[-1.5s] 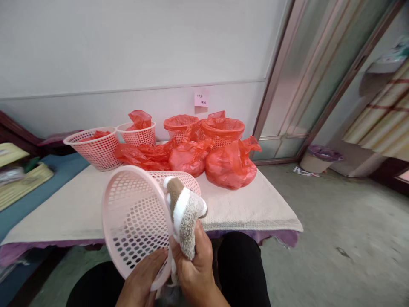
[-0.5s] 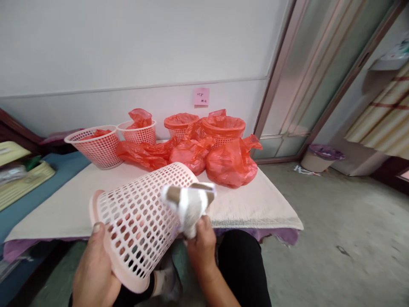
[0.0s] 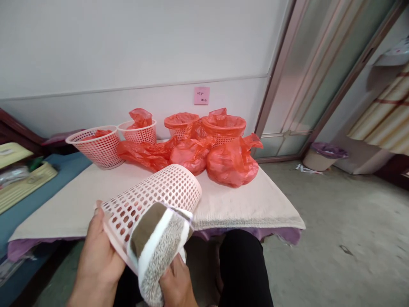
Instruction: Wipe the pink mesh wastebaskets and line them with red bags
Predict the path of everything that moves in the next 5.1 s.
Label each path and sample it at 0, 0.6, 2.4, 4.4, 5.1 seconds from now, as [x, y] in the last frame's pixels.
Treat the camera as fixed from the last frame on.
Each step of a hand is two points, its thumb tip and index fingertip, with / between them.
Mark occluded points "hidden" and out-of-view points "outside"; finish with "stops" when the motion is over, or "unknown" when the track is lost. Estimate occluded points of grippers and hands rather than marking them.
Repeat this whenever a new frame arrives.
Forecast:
brown and white striped cloth: [160, 243] [187, 213] [165, 249] [159, 252] [174, 220]
left hand: [112, 206]/[127, 196] [171, 277]/[172, 237] unknown
right hand: [154, 289]/[146, 256] [175, 241]/[175, 232] [149, 297]/[155, 262] [147, 299]/[149, 265] [170, 246]/[163, 241]

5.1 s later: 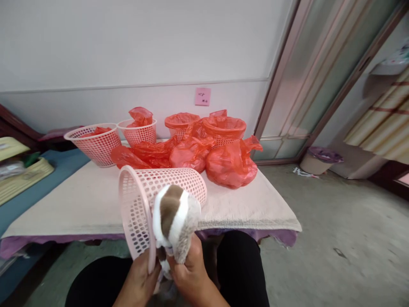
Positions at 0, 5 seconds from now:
brown and white striped cloth: [174, 220] [191, 221]
right hand: [170, 245]/[163, 241] [184, 231]/[184, 225]

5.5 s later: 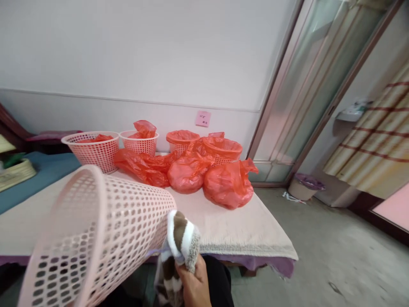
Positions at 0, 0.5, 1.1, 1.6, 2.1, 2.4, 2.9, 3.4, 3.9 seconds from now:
pink mesh wastebasket: hidden hidden [143, 202] [173, 194] [185, 187] [175, 186] stops
brown and white striped cloth: [178, 252] [216, 216] [222, 223] [215, 223] [196, 227] [194, 219] [191, 219] stops
red plastic bag: [139, 167] [139, 167] [139, 167] [139, 167] [139, 167] [139, 167] [139, 167] [131, 170] [124, 172]
right hand: [178, 254]/[177, 252] [221, 212]/[221, 207] [230, 220]/[233, 220] [233, 222]/[238, 224] [220, 218]/[223, 219] [220, 220]/[225, 219] [220, 222]/[224, 221] stops

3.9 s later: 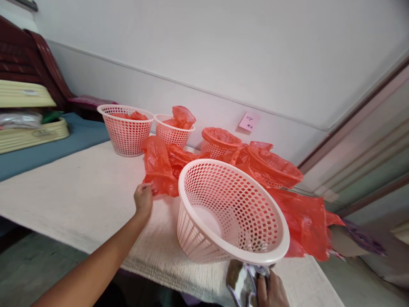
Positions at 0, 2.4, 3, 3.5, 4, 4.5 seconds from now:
pink mesh wastebasket: [228, 213] [228, 213] [228, 213] [228, 213] [233, 252] [244, 280]
brown and white striped cloth: [246, 281] hidden outside stops
red plastic bag: [158, 168] hidden hidden [243, 202] [271, 254] [288, 284]

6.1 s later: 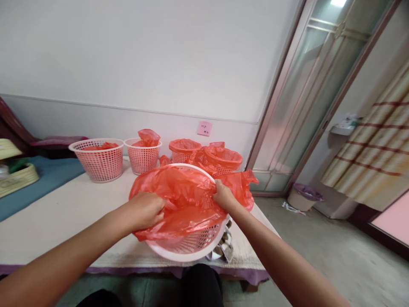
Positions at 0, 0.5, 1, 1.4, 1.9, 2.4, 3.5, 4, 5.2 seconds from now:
pink mesh wastebasket: [182, 220] [180, 216] [179, 220] [176, 222] [178, 223] [172, 225] [169, 225] [168, 225] [172, 228]
red plastic bag: [178, 203] [173, 199] [175, 211] [174, 218] [175, 227] [172, 224] [175, 222] [175, 222] [180, 224]
left hand: [160, 212]/[157, 220] [180, 202]/[184, 201] unknown
right hand: [217, 195]/[213, 186] [213, 193]/[210, 185] [211, 194]/[209, 184] [205, 187]/[207, 184] [207, 193]/[208, 184] [207, 188]/[205, 182] [205, 181]/[206, 181] [204, 180]/[205, 184] [200, 174]/[200, 171]

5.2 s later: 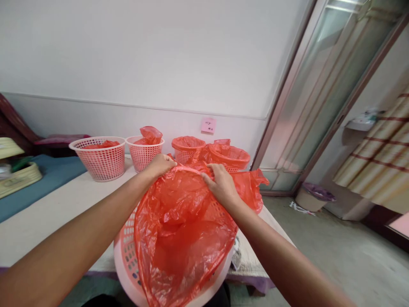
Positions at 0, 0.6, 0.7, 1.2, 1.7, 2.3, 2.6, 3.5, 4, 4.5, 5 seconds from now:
pink mesh wastebasket: [174, 240] [184, 234] [184, 234] [180, 239] [181, 237] [183, 216] [181, 210] stops
red plastic bag: [183, 232] [189, 220] [188, 221] [181, 211] [180, 201] [182, 198] [181, 195] [182, 186] [184, 186] [179, 187] [178, 189]
left hand: [180, 165]/[173, 169] [161, 168]/[152, 176] [161, 177]/[149, 185] [147, 173]/[140, 181] unknown
right hand: [205, 175]/[205, 172] [208, 180]/[207, 180] [207, 180]/[206, 180] [204, 179]/[205, 180] [206, 179]/[207, 179] [207, 176]/[208, 176] [208, 176]/[207, 177] [221, 199]/[218, 195] [219, 203]/[212, 201] [218, 207]/[215, 209] [216, 211]/[212, 214]

